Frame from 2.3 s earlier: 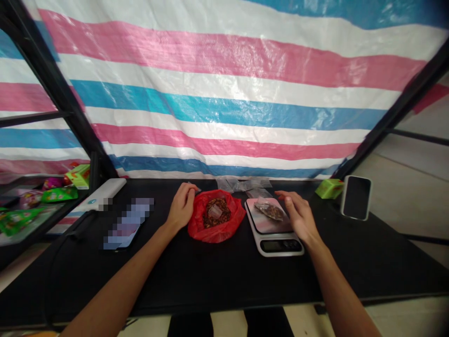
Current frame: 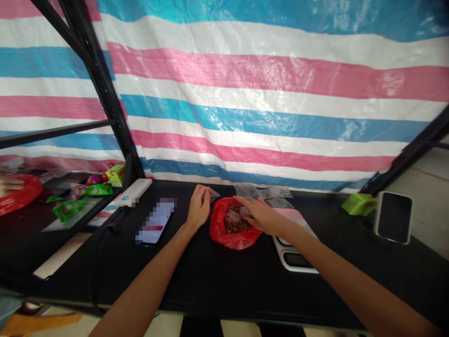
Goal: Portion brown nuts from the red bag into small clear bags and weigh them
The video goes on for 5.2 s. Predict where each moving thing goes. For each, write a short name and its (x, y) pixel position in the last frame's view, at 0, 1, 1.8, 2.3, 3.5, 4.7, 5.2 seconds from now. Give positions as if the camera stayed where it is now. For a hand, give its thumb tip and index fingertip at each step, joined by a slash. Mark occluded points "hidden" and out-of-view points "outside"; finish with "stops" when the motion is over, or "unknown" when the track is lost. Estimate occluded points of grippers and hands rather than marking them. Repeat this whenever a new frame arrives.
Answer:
small clear bag of nuts: (245, 213) (250, 210) (291, 223) (291, 222) (251, 211) (295, 227) (295, 227)
right hand: (247, 217)/(234, 198) (250, 215)/(237, 199) (295, 228)/(286, 206) (292, 232)/(283, 209) (252, 214)/(239, 201) (324, 218)/(320, 211) (324, 221)/(318, 213)

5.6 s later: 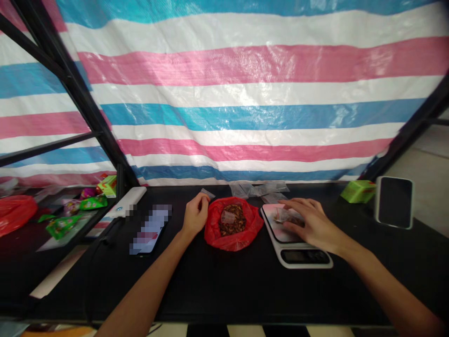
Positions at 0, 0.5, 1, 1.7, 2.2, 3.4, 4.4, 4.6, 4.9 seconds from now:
small clear bag of nuts: (288, 216) (247, 205) (245, 207) (252, 205) (282, 214) (282, 211) (212, 199) (204, 197) (210, 204)
small clear scoop cup: (228, 217) (228, 217) (228, 217) (228, 217) (228, 217) (228, 217) (228, 218) (233, 210) (239, 210)
left hand: (205, 198)/(210, 204) (203, 196)/(208, 203) (204, 197)/(208, 203) (202, 196)/(206, 202) (203, 197)/(208, 202) (201, 196)/(206, 201) (209, 193)/(210, 194) (205, 190)/(205, 194) (219, 204)/(215, 198)
right hand: (284, 221)/(279, 204) (248, 209)/(238, 192) (247, 208)/(233, 194) (251, 210)/(242, 194) (299, 210)/(291, 184) (285, 215)/(281, 200) (230, 222)/(228, 213) (238, 214)/(235, 208) (244, 212)/(240, 207)

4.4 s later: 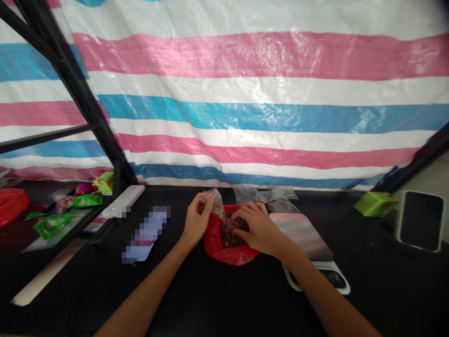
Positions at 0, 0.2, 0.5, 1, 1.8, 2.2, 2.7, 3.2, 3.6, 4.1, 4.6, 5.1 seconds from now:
small clear bag of nuts: (215, 204) (208, 202) (213, 209) (216, 211) (223, 216) (223, 214) (223, 216) (212, 206) (211, 205) (221, 209) (227, 217) (219, 214)
small clear scoop cup: (232, 226) (238, 217) (245, 217) (237, 219) (233, 213) (233, 209) (234, 208) (235, 233) (235, 233) (236, 231) (237, 229) (238, 227)
left hand: (213, 198)/(214, 199) (209, 195)/(208, 198) (223, 210)/(218, 203) (227, 214)/(224, 205) (229, 221)/(231, 205) (229, 219)/(230, 205) (230, 220)/(231, 206) (217, 206)/(219, 194) (216, 205)/(217, 195) (226, 216)/(224, 194) (232, 226)/(230, 196) (222, 221)/(223, 213)
right hand: (234, 230)/(233, 221) (243, 223)/(240, 215) (250, 220)/(245, 214) (243, 224)/(237, 218) (240, 215)/(232, 207) (242, 212)/(233, 207) (244, 210)/(234, 203) (240, 222)/(237, 208) (260, 211)/(252, 206) (231, 225)/(227, 204) (230, 224)/(227, 207) (237, 234)/(234, 226)

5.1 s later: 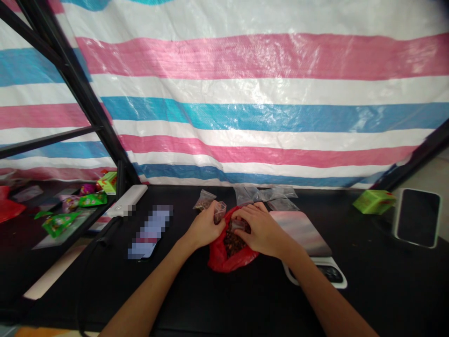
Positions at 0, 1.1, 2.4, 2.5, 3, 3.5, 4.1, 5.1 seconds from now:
small clear bag of nuts: (220, 213) (220, 214) (215, 210) (216, 212) (213, 209) (216, 209) (220, 217) (235, 201)
small clear scoop cup: (239, 225) (231, 211) (237, 223) (240, 219) (241, 221) (239, 210) (230, 208) (238, 215)
left hand: (222, 219)/(223, 212) (229, 216)/(228, 209) (228, 218)/(220, 213) (229, 221)/(222, 214) (223, 217)/(218, 210) (224, 214)/(222, 209) (232, 218)/(230, 213) (225, 211)/(230, 195)
right hand: (237, 231)/(234, 224) (236, 216)/(226, 208) (240, 228)/(235, 219) (243, 225)/(236, 218) (242, 227)/(235, 219) (241, 217)/(236, 208) (239, 216)/(226, 207) (237, 213)/(238, 198)

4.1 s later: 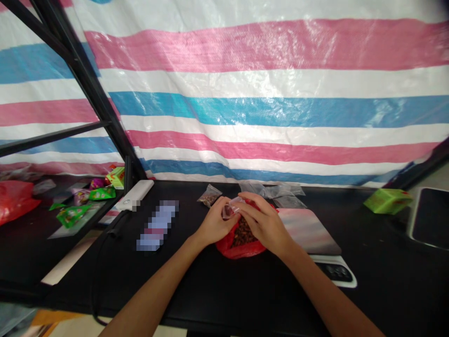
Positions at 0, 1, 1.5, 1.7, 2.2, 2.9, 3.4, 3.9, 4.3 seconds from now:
small clear bag of nuts: (227, 213) (242, 196) (301, 223) (306, 229) (305, 229) (305, 229) (302, 222) (269, 216) (255, 217)
small clear scoop cup: (237, 203) (244, 213) (247, 219) stops
red plastic bag of nuts: (241, 235) (241, 235) (247, 228) (248, 226) (248, 226) (248, 226) (248, 225) (246, 228) (243, 228)
left hand: (239, 213)/(237, 209) (233, 206)/(237, 190) (229, 210)/(238, 204) (229, 207)/(233, 191) (226, 204)/(229, 192) (228, 208)/(232, 199) (224, 219)/(237, 204) stops
right hand: (246, 211)/(233, 202) (244, 208)/(245, 193) (300, 225)/(295, 218) (316, 221)/(308, 210) (344, 217)/(332, 216) (333, 220)/(324, 219) (298, 227)/(295, 210) (269, 221)/(259, 201) (258, 221)/(247, 206)

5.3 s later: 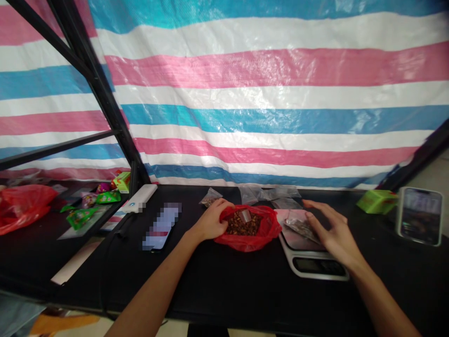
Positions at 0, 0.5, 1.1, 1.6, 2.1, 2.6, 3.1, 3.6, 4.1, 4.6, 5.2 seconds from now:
small clear bag of nuts: (298, 227) (302, 229) (301, 226) (300, 219) (250, 213) (298, 214) (301, 224) (301, 224) (301, 224) (295, 215) (241, 201)
red plastic bag of nuts: (248, 228) (242, 225) (242, 225) (241, 224) (238, 226) (241, 225) (241, 224) (241, 225) (242, 224) (241, 225) (238, 228)
left hand: (223, 221)/(236, 209) (221, 212)/(231, 204) (221, 206)/(228, 202) (221, 207)/(229, 204) (221, 207)/(229, 204) (222, 207)/(229, 205) (221, 205)/(228, 204) (219, 204)/(226, 204) (219, 204)/(226, 204) (221, 205)/(228, 205) (233, 208)/(234, 201)
right hand: (305, 214)/(302, 204) (319, 214)/(312, 210) (302, 223)/(300, 211) (292, 224)/(291, 208) (249, 216)/(240, 203) (286, 220)/(282, 202) (328, 213)/(319, 207) (324, 214)/(314, 211) (316, 217)/(310, 212) (286, 212)/(284, 197) (240, 200)/(243, 198)

